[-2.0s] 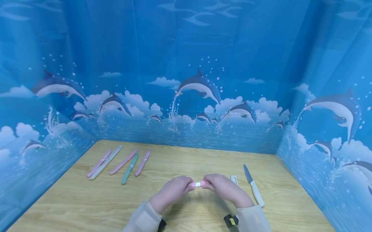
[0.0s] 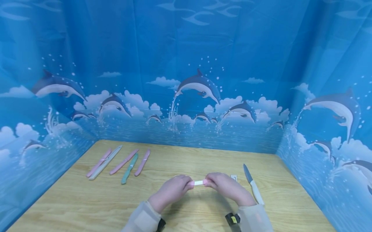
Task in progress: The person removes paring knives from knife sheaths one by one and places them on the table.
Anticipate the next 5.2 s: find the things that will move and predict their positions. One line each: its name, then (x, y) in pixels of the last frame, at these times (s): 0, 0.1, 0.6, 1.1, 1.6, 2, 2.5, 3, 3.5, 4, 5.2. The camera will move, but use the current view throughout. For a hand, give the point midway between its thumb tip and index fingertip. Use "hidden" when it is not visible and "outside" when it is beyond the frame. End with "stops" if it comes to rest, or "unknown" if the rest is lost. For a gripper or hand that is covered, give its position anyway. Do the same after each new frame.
pink knife sheath: (208, 182) (208, 182) (208, 182) (209, 181) (209, 182) (209, 182) (210, 181) (211, 181) (212, 180) (215, 178) (221, 174)
right hand: (204, 185) (204, 185) (205, 185) (205, 184) (205, 184) (206, 184) (206, 184) (208, 183) (208, 183) (212, 181) (221, 178)

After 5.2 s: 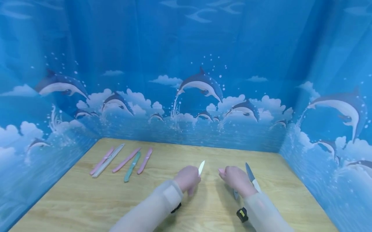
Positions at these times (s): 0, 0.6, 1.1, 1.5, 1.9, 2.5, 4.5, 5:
pink knife sheath: (223, 173) (220, 182) (220, 184) stops
right hand: (223, 177) (221, 183) (220, 184) (220, 186) (219, 186) (221, 192) stops

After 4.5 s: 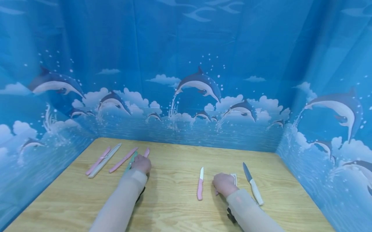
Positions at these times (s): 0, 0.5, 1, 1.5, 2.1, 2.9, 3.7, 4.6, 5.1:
pink paring knife with white blade: (142, 162) (145, 163) (146, 162) (155, 159) (174, 163) (183, 172) (185, 176) stops
pink knife sheath: (147, 153) (151, 156) (152, 156) (165, 155) (185, 161) (193, 170) (193, 175) stops
left hand: (142, 162) (146, 159) (146, 163) (156, 163) (175, 165) (183, 174) (185, 177) stops
right hand: (217, 193) (217, 192) (214, 186) (207, 169) (194, 171) (191, 171) (189, 176) (190, 178) (191, 178)

